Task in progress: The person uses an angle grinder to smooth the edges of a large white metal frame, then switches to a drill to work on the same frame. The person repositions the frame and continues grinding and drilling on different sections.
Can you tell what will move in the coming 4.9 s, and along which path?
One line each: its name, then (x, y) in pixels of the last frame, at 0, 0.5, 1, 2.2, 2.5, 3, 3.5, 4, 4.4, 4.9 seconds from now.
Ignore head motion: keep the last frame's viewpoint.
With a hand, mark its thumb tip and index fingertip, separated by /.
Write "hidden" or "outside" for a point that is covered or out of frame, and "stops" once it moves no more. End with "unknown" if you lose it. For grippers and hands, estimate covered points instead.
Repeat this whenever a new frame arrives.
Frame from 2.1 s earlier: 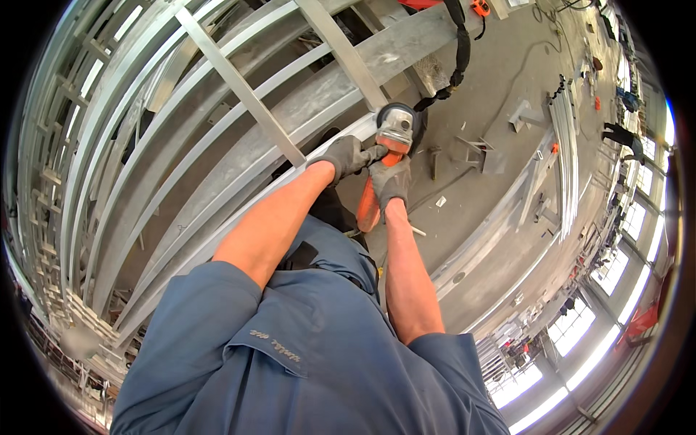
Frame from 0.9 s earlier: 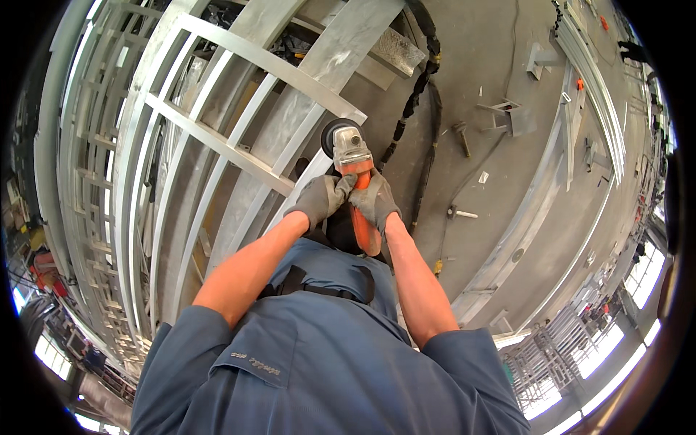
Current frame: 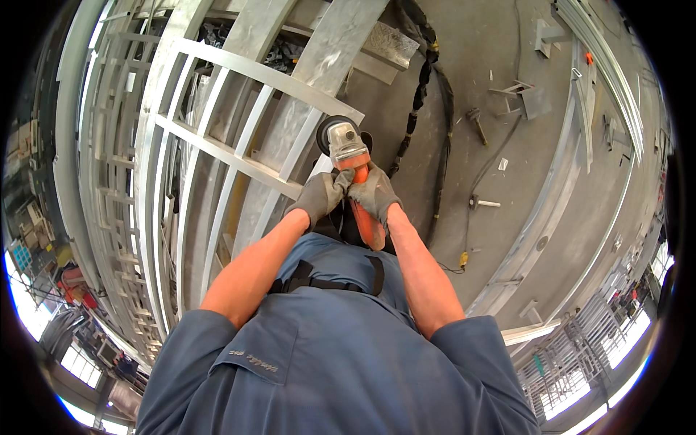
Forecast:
orange angle grinder: (356, 174) (358, 173) (356, 169) (362, 167) (355, 169) (381, 171) (379, 166) (299, 89) outside (213, 16)
left hand: (354, 167)/(337, 191) (352, 164)/(334, 193) (349, 163)/(330, 191) (356, 162)/(333, 189) (348, 164)/(329, 192) (373, 160)/(349, 179) (373, 156)/(350, 176) (276, 95)/(308, 123) (189, 65)/(225, 65) (192, 26)/(219, 26)
right hand: (344, 178)/(356, 168) (344, 175)/(353, 169) (342, 177)/(349, 166) (346, 175)/(354, 164) (341, 178)/(349, 165) (361, 168)/(384, 159) (362, 165)/(385, 155) (281, 97)/(288, 70) outside (197, 29)/(210, 20)

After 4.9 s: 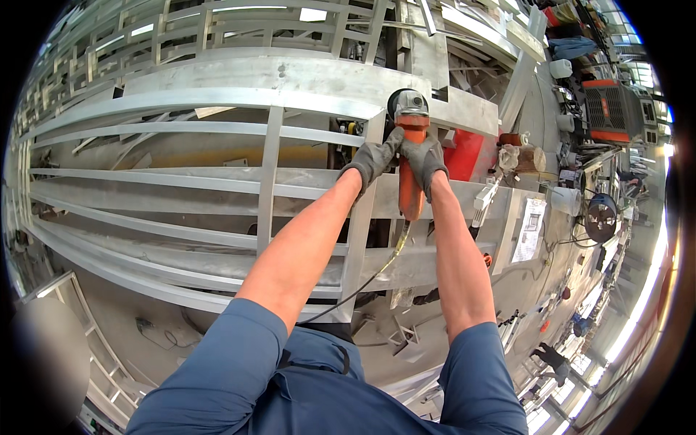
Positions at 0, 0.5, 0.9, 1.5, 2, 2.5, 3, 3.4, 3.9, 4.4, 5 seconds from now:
left hand: (402, 130)/(396, 148) (399, 121)/(393, 150) (399, 125)/(394, 152) (396, 131)/(393, 151) (395, 130)/(392, 153) (397, 127)/(395, 144) (393, 145)/(389, 152) (393, 141)/(386, 167) (394, 143)/(390, 164) (393, 136)/(389, 167) (392, 136)/(393, 159)
right hand: (398, 139)/(405, 140) (393, 136)/(405, 138) (393, 138)/(406, 139) (392, 140)/(407, 139) (391, 137)/(407, 136) (392, 140)/(407, 138) (392, 152)/(397, 148) (388, 154)/(396, 149) (388, 149)/(397, 148) stops

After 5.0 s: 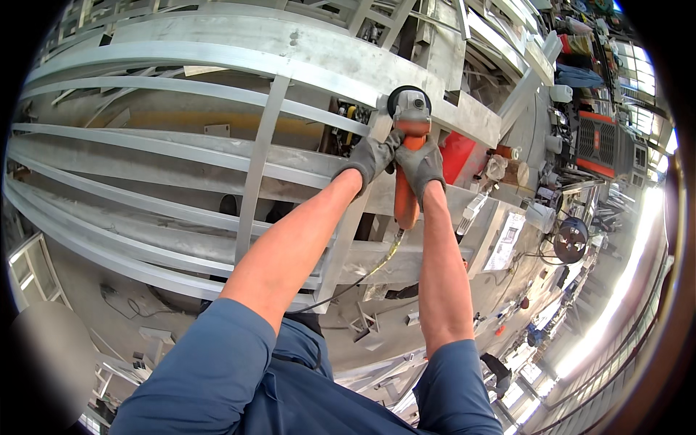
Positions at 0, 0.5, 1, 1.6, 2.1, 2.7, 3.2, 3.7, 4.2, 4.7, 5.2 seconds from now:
orange angle grinder: (410, 152) (410, 156) (414, 152) (410, 152) (412, 152) (412, 152) (410, 151) (371, 187) (373, 161) (372, 157) (370, 150)
left hand: (400, 133)/(393, 155) (399, 145)/(388, 164) (410, 131)/(388, 155) (407, 131)/(390, 154) (405, 131)/(389, 159) (399, 135)/(390, 150) (401, 139)/(389, 155) (381, 165)/(357, 185) (383, 139)/(349, 163) (390, 133)/(358, 157) (384, 127)/(356, 153)
right hand: (396, 143)/(408, 141) (397, 145)/(410, 143) (405, 140)/(413, 138) (401, 138)/(405, 141) (399, 141)/(410, 140) (401, 141)/(412, 140) (400, 144)/(410, 143) (363, 173)/(370, 170) (367, 147)/(371, 151) (366, 142)/(369, 145) (364, 138)/(365, 140)

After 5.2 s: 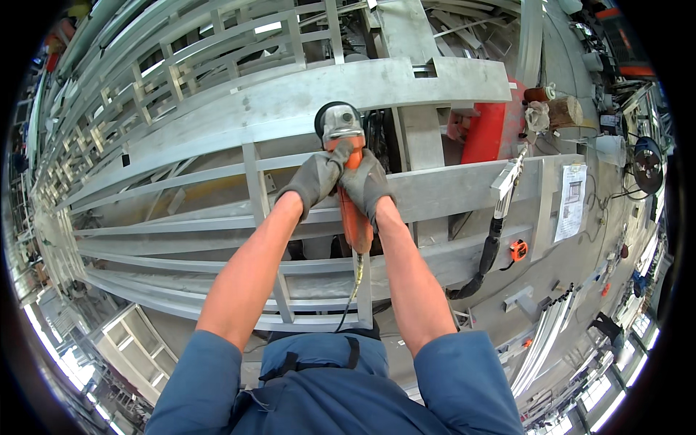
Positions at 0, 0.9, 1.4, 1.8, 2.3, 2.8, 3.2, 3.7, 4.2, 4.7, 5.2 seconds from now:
orange angle grinder: (350, 171) (338, 174) (336, 171) (339, 198) (374, 289) (381, 374) (399, 384) (402, 351) (387, 334) (421, 349) (207, 326)
left hand: (348, 145)/(343, 177) (335, 147)/(323, 184) (334, 141)/(322, 180) (338, 170)/(326, 206) (369, 286)/(366, 287) (348, 373)/(337, 364) (295, 340)/(288, 337) (269, 332)/(245, 306) (273, 338)/(248, 313) (281, 338)/(267, 313) (173, 356)/(173, 347)
right hand: (334, 164)/(348, 160) (324, 167)/(336, 164) (321, 162)/(336, 157) (325, 191)/(340, 179) (360, 292)/(373, 275) (377, 369)/(388, 359) (397, 388)/(415, 368) (404, 350)/(400, 336) (390, 331)/(380, 324) (379, 329)/(378, 317) (190, 326)/(198, 305)

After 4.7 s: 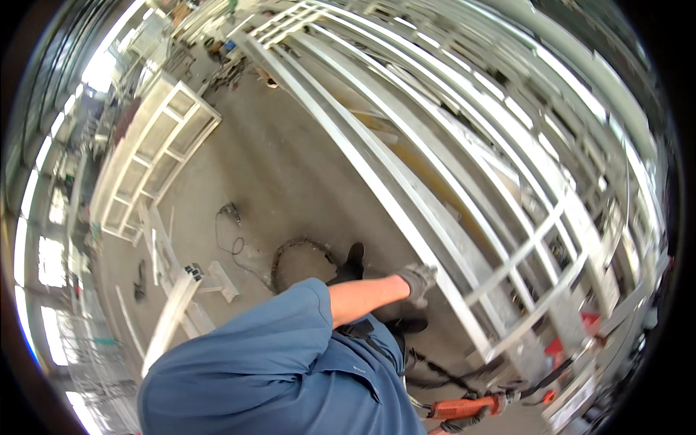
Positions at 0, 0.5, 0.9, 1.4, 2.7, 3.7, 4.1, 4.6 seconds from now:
orange angle grinder: (473, 407) (471, 229) (350, 95) (265, 53) (268, 37) stops
left hand: (424, 302)/(436, 277) (284, 180)/(284, 176) (235, 199)/(237, 201) (218, 143)/(219, 147) (264, 30)/(271, 37) stops
right hand: (472, 368)/(465, 362) (469, 212)/(472, 211) (341, 89)/(349, 88) (260, 53)/(267, 49) (267, 37)/(274, 40) stops

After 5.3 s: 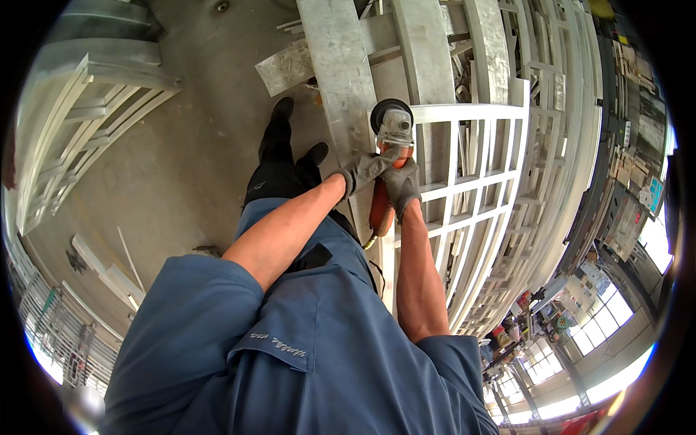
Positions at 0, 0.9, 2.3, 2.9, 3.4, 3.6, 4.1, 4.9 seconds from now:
right hand: (378, 160)/(389, 158) (379, 162)/(392, 161) (386, 160)/(395, 161) (380, 165)/(390, 161) (382, 161)/(394, 158) (381, 159)/(390, 158) (378, 160)/(387, 158) (394, 160)/(397, 161)

